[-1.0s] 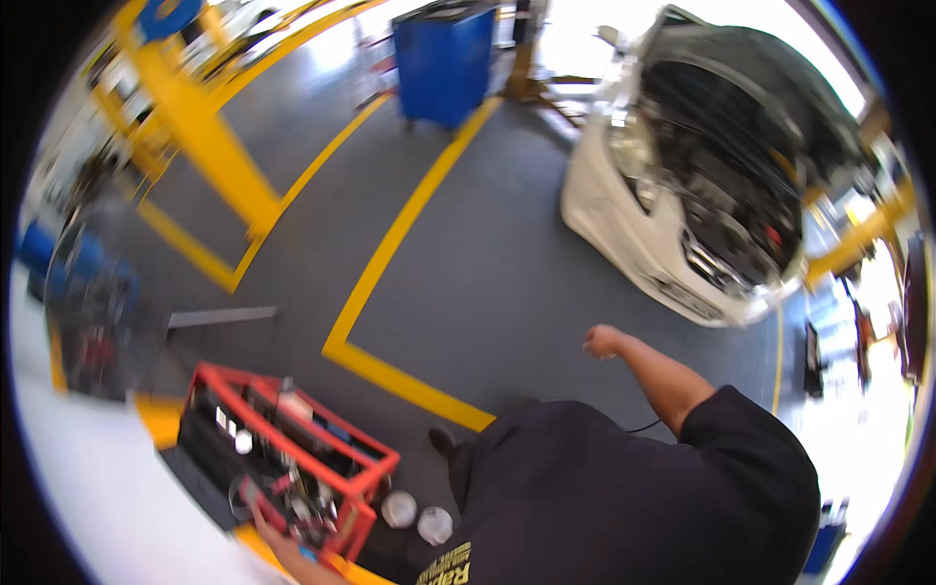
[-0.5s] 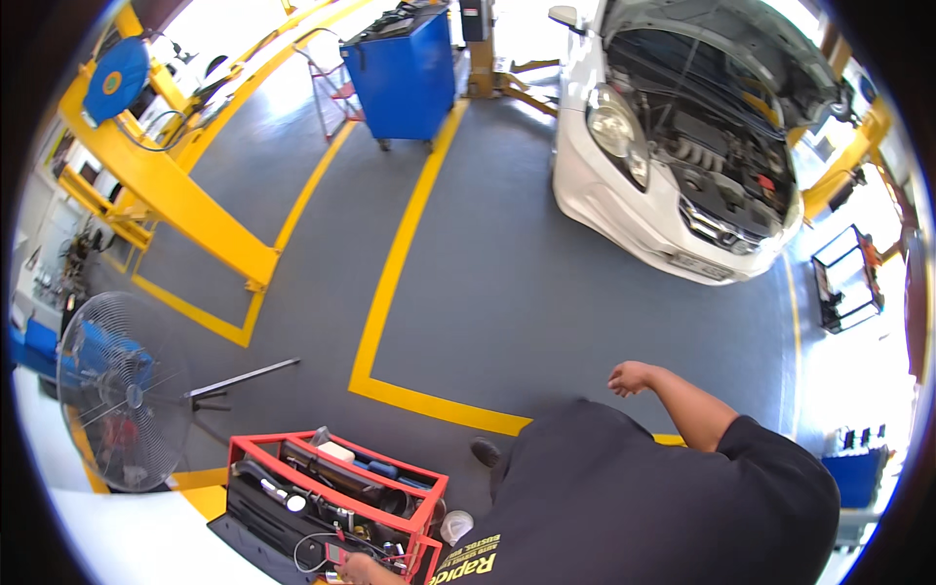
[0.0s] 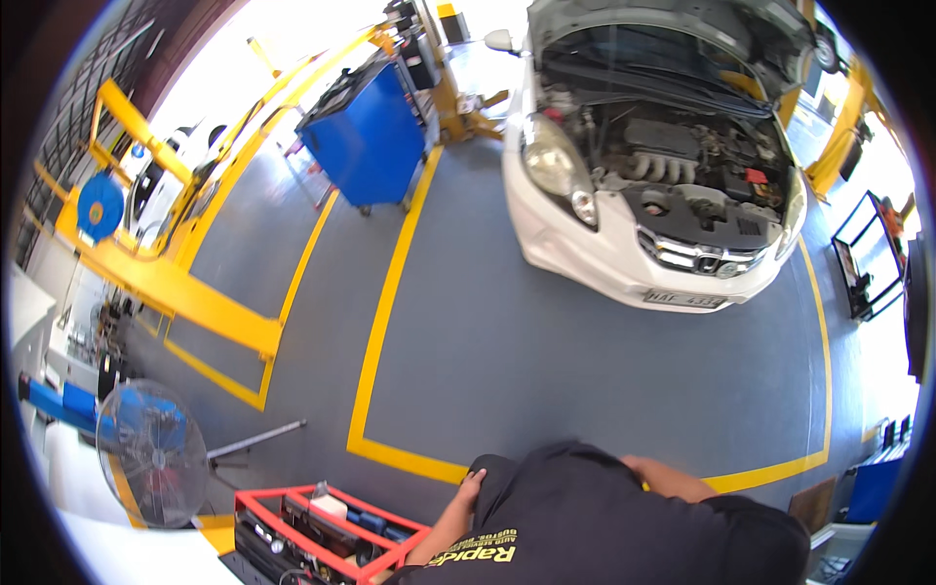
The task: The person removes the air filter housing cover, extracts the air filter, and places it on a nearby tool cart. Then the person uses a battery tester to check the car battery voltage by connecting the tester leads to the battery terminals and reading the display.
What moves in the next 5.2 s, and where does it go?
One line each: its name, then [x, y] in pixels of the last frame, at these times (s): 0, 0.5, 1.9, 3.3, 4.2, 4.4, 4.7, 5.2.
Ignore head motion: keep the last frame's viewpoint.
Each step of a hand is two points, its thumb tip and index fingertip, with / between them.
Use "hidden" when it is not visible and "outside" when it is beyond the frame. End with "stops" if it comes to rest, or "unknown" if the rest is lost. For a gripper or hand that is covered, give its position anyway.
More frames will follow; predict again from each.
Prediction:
left hand: [487, 473]/[481, 481] [584, 389]/[572, 394] [848, 348]/[844, 348] [888, 407]/[885, 410] [868, 442]/[863, 444] [881, 417]/[876, 417] unknown
right hand: [601, 463]/[603, 469] [673, 457]/[665, 466] [817, 502]/[810, 504] unknown

